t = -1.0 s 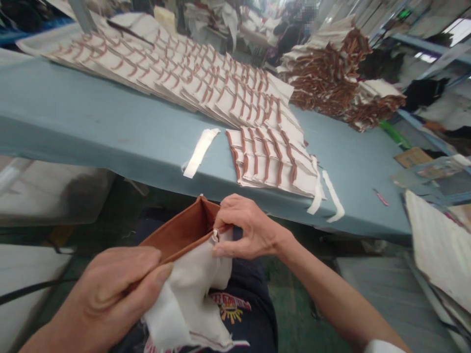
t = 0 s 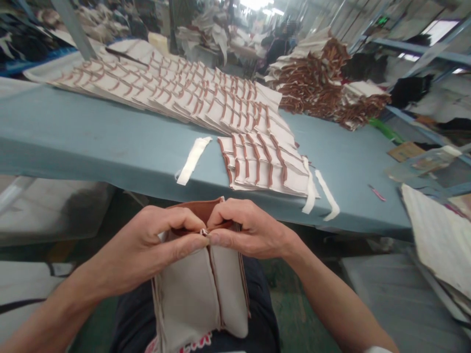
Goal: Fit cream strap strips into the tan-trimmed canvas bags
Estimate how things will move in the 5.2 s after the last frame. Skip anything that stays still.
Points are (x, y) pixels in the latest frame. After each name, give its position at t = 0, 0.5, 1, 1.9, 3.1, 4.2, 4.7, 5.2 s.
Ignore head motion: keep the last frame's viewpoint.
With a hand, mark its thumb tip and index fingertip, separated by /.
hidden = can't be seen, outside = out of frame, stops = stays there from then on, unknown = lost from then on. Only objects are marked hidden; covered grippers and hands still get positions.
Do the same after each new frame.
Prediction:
tan-trimmed canvas bag: (200, 275) (194, 270) (193, 274) (191, 280) (190, 266) (192, 264) (197, 270) (198, 266)
left hand: (201, 233)/(202, 247) (190, 233)/(199, 243) (183, 232)/(189, 240) (180, 229)/(180, 243) (176, 242)/(180, 258) (182, 235)/(182, 246) (171, 241)/(182, 244) unknown
right hand: (198, 241)/(214, 243) (206, 229)/(204, 234) (195, 231)/(196, 237) (191, 241)/(200, 242) (194, 238)/(193, 244) (195, 231)/(194, 233) (202, 240)/(208, 236) (197, 240)/(200, 238)

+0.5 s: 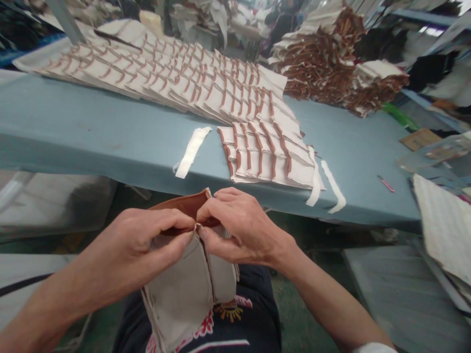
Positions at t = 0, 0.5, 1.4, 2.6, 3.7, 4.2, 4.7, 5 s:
tan-trimmed canvas bag: (191, 270) (190, 274) (188, 280) (187, 266) (190, 261) (194, 271) stops
left hand: (187, 230)/(197, 241) (178, 231)/(186, 238) (176, 227)/(177, 240) (171, 241)/(176, 257) (179, 232)/(180, 243) (166, 240)/(179, 242) unknown
right hand: (204, 226)/(202, 232) (192, 228)/(194, 234) (188, 239)/(198, 239) (190, 236)/(190, 242) (193, 228)/(192, 230) (199, 239)/(205, 234) (194, 239)/(197, 236) (202, 239)/(202, 240)

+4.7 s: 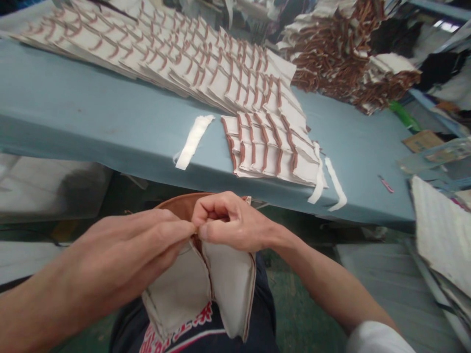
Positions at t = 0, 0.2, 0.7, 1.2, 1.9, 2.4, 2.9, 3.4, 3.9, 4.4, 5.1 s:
tan-trimmed canvas bag: (200, 270) (198, 272) (202, 278) (199, 272) (218, 249) (187, 271) (219, 275) (213, 296) (208, 286) (216, 296) (205, 292)
right hand: (199, 239)/(202, 236) (208, 239)/(208, 240) (212, 243)/(213, 246) (215, 248)/(223, 247) (207, 239)/(223, 237) (226, 219)/(217, 219) (210, 274)/(227, 261) (204, 252)/(221, 253) (208, 246)/(211, 249) (199, 250)/(215, 255) (204, 243)/(208, 253)

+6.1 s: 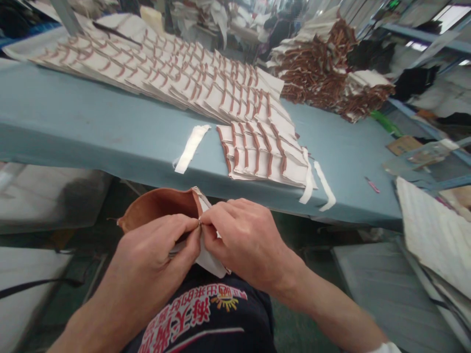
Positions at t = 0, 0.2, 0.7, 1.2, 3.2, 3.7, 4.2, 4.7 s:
tan-trimmed canvas bag: (180, 221) (184, 228) (192, 247) (191, 260) (194, 266) (205, 264) (205, 262) (202, 260)
left hand: (197, 228)/(199, 244) (196, 226)/(201, 239) (193, 229)/(185, 238) (181, 223)/(172, 240) (170, 242)/(180, 238) (183, 234)/(182, 252) (190, 234)/(183, 249) (189, 239)/(174, 264)
right hand: (208, 217)/(207, 233) (209, 222)/(207, 230) (200, 224)/(201, 225) (187, 225)/(190, 226) (189, 241)/(193, 238) (207, 235)/(207, 239) (208, 241)/(215, 239) (183, 245)/(207, 237)

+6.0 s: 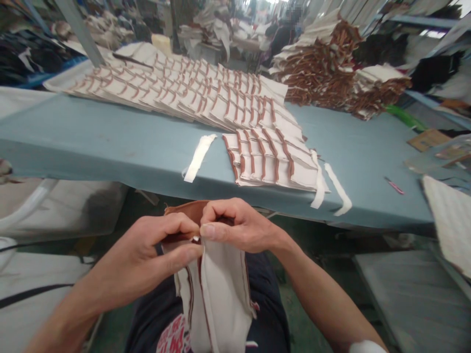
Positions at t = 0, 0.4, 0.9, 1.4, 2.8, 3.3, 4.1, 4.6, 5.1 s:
tan-trimmed canvas bag: (210, 279) (209, 265) (191, 231) (174, 219) (187, 194) (187, 195) (173, 198) (170, 202) (166, 205)
cream strap strip: hidden hidden hidden (198, 151) (198, 151) (197, 153) (198, 149) (197, 151) (206, 144)
left hand: (197, 237)/(195, 252) (186, 221)/(177, 243) (166, 206)/(168, 224) (180, 191)/(180, 193) (190, 169)/(189, 177) (189, 170)/(189, 178) (189, 173)/(195, 173) stops
right hand: (191, 242)/(211, 239) (186, 218)/(198, 221) (194, 191)/(194, 183) (192, 174)/(193, 178) (192, 178)/(196, 177) (200, 174)/(199, 178) (200, 165)/(200, 170) (188, 175)/(196, 173) unknown

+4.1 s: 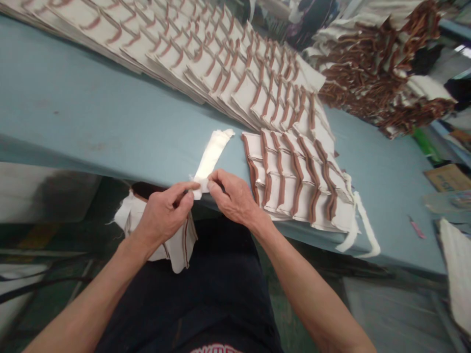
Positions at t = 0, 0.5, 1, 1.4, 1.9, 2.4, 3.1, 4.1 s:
tan-trimmed canvas bag: (162, 233) (157, 236) (150, 238) (145, 229) (154, 220) (161, 223) outside outside
cream strap strip: (211, 157) (209, 159) (220, 146) (227, 139) (248, 116) (252, 130) (296, 271) outside
left hand: (192, 194)/(200, 188) (191, 193)/(199, 189) (194, 194)/(199, 189) (191, 193)/(198, 189) (192, 194)/(195, 190) (193, 194)/(194, 188) (312, 324)/(275, 229) outside
right hand: (210, 183)/(209, 188) (189, 195)/(201, 192) unknown

